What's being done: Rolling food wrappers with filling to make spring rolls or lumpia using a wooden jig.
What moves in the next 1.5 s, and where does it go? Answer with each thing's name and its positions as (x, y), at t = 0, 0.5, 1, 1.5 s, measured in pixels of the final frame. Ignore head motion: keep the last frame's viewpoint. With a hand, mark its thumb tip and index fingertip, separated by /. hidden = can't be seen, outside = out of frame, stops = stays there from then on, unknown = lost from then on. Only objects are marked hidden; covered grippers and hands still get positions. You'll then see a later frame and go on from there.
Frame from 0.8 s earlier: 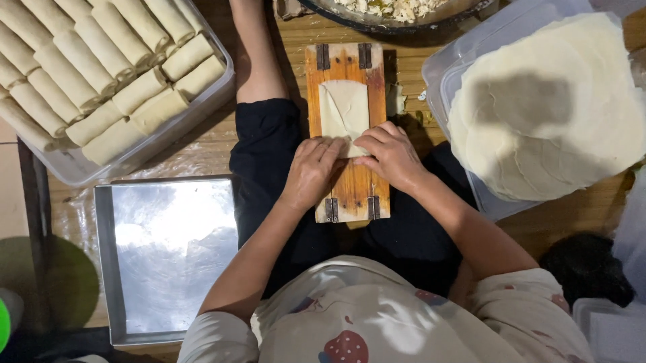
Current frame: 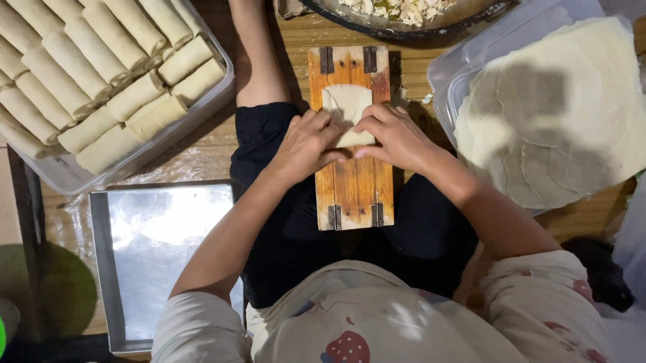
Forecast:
pale spring roll in wrapper: (349, 123) (349, 115) (349, 90) (347, 77)
left hand: (346, 159)/(343, 135) (338, 122)/(337, 104) (335, 85)/(333, 76) (340, 94)/(335, 71)
right hand: (358, 153)/(360, 132) (363, 114)/(365, 107) (364, 87)/(365, 83) (353, 90)/(356, 73)

